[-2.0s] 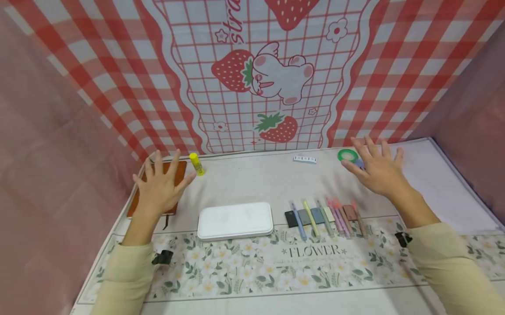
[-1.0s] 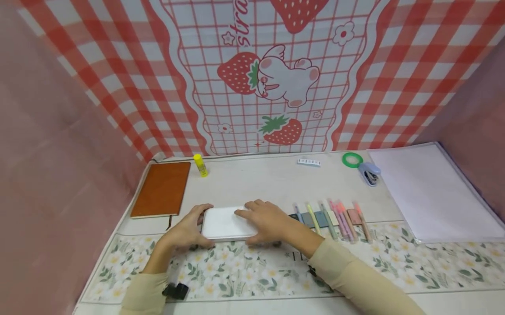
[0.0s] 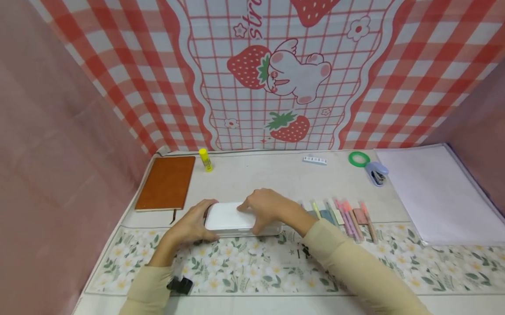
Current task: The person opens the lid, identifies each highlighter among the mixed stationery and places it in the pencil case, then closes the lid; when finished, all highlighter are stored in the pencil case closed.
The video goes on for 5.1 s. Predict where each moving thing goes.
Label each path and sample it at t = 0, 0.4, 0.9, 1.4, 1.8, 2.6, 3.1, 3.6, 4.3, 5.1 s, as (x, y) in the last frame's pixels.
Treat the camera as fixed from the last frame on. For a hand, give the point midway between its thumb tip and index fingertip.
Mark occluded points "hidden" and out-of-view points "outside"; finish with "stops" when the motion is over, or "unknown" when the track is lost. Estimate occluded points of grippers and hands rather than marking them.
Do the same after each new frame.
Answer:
white plastic pencil case: (241, 219) (243, 218) (246, 210) (246, 205) stops
blue highlighter: (307, 221) (307, 221) (307, 221) (307, 221) (307, 221) (307, 221) (308, 225) (310, 215) (282, 195) (244, 215)
left hand: (219, 218) (218, 217) (215, 210) (213, 204) stops
right hand: (245, 220) (249, 207) (258, 183) (267, 172) (271, 170) (302, 199) (303, 207) (297, 195) (273, 191) (231, 213)

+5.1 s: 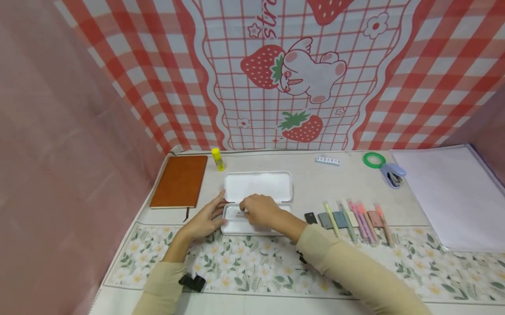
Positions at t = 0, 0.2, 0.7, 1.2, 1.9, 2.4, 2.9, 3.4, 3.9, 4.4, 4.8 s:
yellow highlighter: (332, 220) (332, 220) (332, 220) (332, 220) (332, 220) (335, 223) (336, 223) (341, 206) (315, 196) (260, 203) (253, 212)
right hand: (243, 212) (242, 213) (241, 212) (252, 206) (329, 198) (327, 211) (326, 204) (328, 196) (300, 191) (254, 201) (242, 209)

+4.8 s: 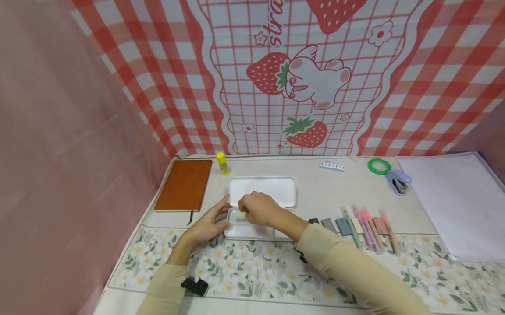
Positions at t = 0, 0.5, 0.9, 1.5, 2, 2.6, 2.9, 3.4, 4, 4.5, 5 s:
pale green highlighter: (353, 228) (353, 228) (353, 228) (353, 228) (353, 228) (358, 231) (359, 217) (334, 194) (265, 200) (258, 221) (258, 221)
right hand: (246, 213) (245, 219) (248, 215) (281, 194) (348, 216) (347, 214) (343, 201) (322, 189) (257, 197) (244, 218) (244, 221)

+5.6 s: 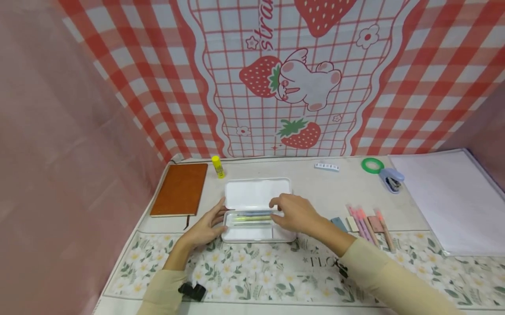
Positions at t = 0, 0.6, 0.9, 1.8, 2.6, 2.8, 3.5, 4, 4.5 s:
pink highlighter: (358, 225) (360, 227) (361, 228) (358, 213) (289, 195) (267, 203) (252, 221) stops
right hand: (270, 212) (346, 207) (351, 214) (348, 201) (278, 191) (257, 199) (239, 220) (240, 218) (265, 214)

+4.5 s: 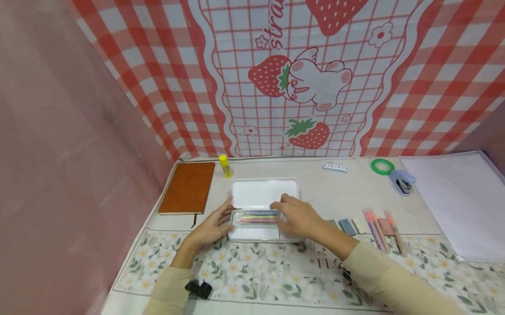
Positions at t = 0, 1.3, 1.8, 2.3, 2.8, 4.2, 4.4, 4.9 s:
purple highlighter with pink cap: (374, 231) (374, 233) (376, 224) (346, 197) (294, 198) (276, 212) stops
right hand: (272, 214) (367, 222) (368, 219) (338, 192) (284, 193) (270, 210) (277, 208) (347, 203)

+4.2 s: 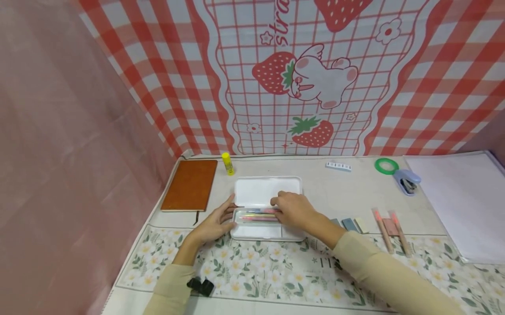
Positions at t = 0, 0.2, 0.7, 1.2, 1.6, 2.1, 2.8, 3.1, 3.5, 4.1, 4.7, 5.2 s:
tan highlighter with coral cap: (383, 231) (383, 231) (383, 231) (383, 231) (383, 235) (388, 219) (356, 198) (322, 197) (290, 202) (281, 212) stops
right hand: (273, 209) (280, 206) (351, 203) (374, 214) (375, 219) (376, 206) (340, 195) (310, 194) (281, 199) (271, 209) (272, 214) (298, 204)

